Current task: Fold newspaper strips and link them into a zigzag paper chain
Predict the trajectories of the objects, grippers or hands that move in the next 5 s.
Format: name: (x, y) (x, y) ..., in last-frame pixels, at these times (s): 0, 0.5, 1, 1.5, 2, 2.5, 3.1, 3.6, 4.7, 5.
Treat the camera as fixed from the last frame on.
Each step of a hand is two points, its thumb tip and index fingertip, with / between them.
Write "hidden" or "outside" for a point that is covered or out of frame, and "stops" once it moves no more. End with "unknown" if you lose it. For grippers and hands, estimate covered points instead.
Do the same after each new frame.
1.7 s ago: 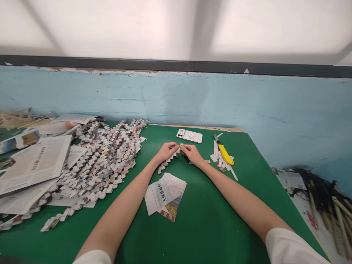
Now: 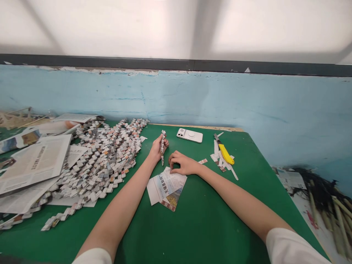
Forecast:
zigzag paper chain: (163, 147) (166, 148) (170, 157) (174, 154) stops
newspaper piece with blue headline: (163, 185) (181, 148) (182, 144) (181, 137) (183, 141) (182, 144) (178, 139) stops
left hand: (164, 132)/(165, 136) (168, 135)/(169, 136) (171, 136)/(176, 141) (175, 140)/(174, 139) (172, 142)/(173, 142) (178, 142)/(178, 140) (174, 139)/(173, 137) (174, 139)/(173, 137) (176, 141)/(175, 141) (177, 141)/(175, 142)
right hand: (171, 173)/(173, 170) (191, 139)/(191, 140) (193, 137)/(193, 138) (191, 137)/(190, 140) (194, 140)/(190, 139) (192, 139)/(189, 142) (189, 140)/(185, 133) (185, 145)/(180, 137) stops

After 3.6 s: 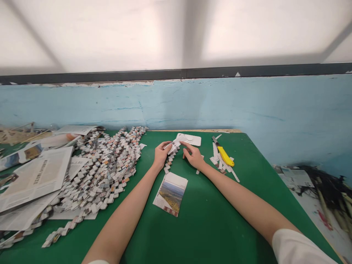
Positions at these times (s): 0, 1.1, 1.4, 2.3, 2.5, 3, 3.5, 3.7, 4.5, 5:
newspaper piece with blue headline: (175, 144) (177, 144) (177, 144) (177, 144) (177, 144) (182, 148) (181, 150) (181, 150) (179, 145) (183, 151)
left hand: (173, 144)/(172, 143) (175, 146)/(175, 146) (176, 146)/(175, 147) (175, 147)/(176, 148) (175, 146)/(176, 149) (178, 150)/(178, 151) (179, 150)/(179, 152) (179, 149)/(178, 151) (173, 144)/(173, 146) (179, 150)/(177, 153)
right hand: (184, 149)/(179, 142) (185, 148)/(180, 141) (186, 149)/(181, 141) (185, 150)/(178, 141) (185, 151)/(178, 141) (180, 155)/(175, 145) (189, 145)/(184, 138) (189, 144)/(185, 137) (184, 145)/(182, 144) (183, 147)/(182, 147)

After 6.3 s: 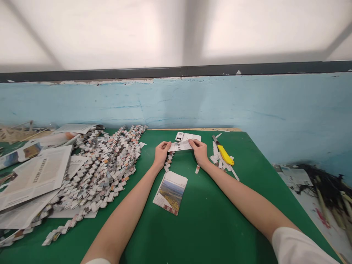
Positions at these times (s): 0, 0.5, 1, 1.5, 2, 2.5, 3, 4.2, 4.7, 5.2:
left hand: (171, 142)/(171, 146) (177, 146)/(174, 151) (170, 142)/(168, 147) (170, 141)/(168, 146) (174, 145)/(173, 143) (173, 147)/(176, 148) (180, 149)/(182, 147) stops
right hand: (190, 141)/(188, 142) (181, 147)/(180, 148) (193, 139)/(191, 141) (187, 141)/(186, 145) (189, 142)/(187, 141) (192, 144)/(189, 143) (189, 145)/(188, 146) (184, 144)/(185, 149) stops

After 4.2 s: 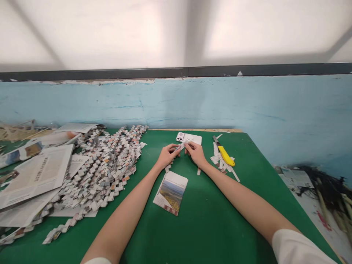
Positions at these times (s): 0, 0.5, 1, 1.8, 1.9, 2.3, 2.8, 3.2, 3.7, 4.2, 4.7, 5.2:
right hand: (185, 144)/(186, 150) (185, 144)/(187, 151) (185, 144)/(187, 151) (186, 143)/(189, 150) (187, 142)/(189, 150) (192, 140)/(192, 147) (181, 148)/(182, 151) (192, 140)/(195, 148) (192, 140)/(191, 147) (190, 140)/(190, 147) (188, 142)/(188, 148) (191, 139)/(190, 147)

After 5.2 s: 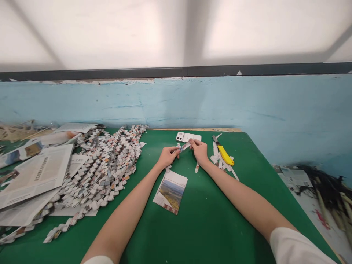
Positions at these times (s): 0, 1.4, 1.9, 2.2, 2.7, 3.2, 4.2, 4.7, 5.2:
left hand: (182, 149)/(182, 152) (174, 145)/(177, 147) (180, 149)/(180, 148) stops
right hand: (191, 139)/(190, 147) (191, 143)/(188, 143) (189, 141)/(187, 140) (185, 143)/(182, 145) (185, 144)/(181, 146) (184, 144)/(183, 151) (188, 141)/(188, 149) (198, 137)/(193, 137) (184, 144)/(182, 151)

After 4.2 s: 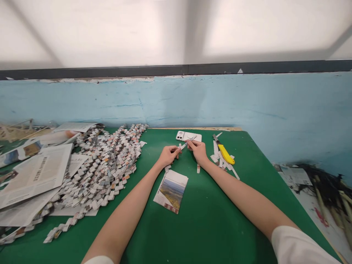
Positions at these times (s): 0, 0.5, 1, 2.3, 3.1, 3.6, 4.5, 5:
newspaper piece with blue headline: (184, 145) (186, 144) (184, 145) (179, 151) (182, 147) stops
right hand: (188, 140)/(188, 148) (199, 136)/(194, 136) (185, 143)/(183, 150) (185, 151)/(174, 147) (185, 146)/(180, 141) (185, 144)/(183, 147) (184, 143)/(187, 153) (183, 147)/(187, 156)

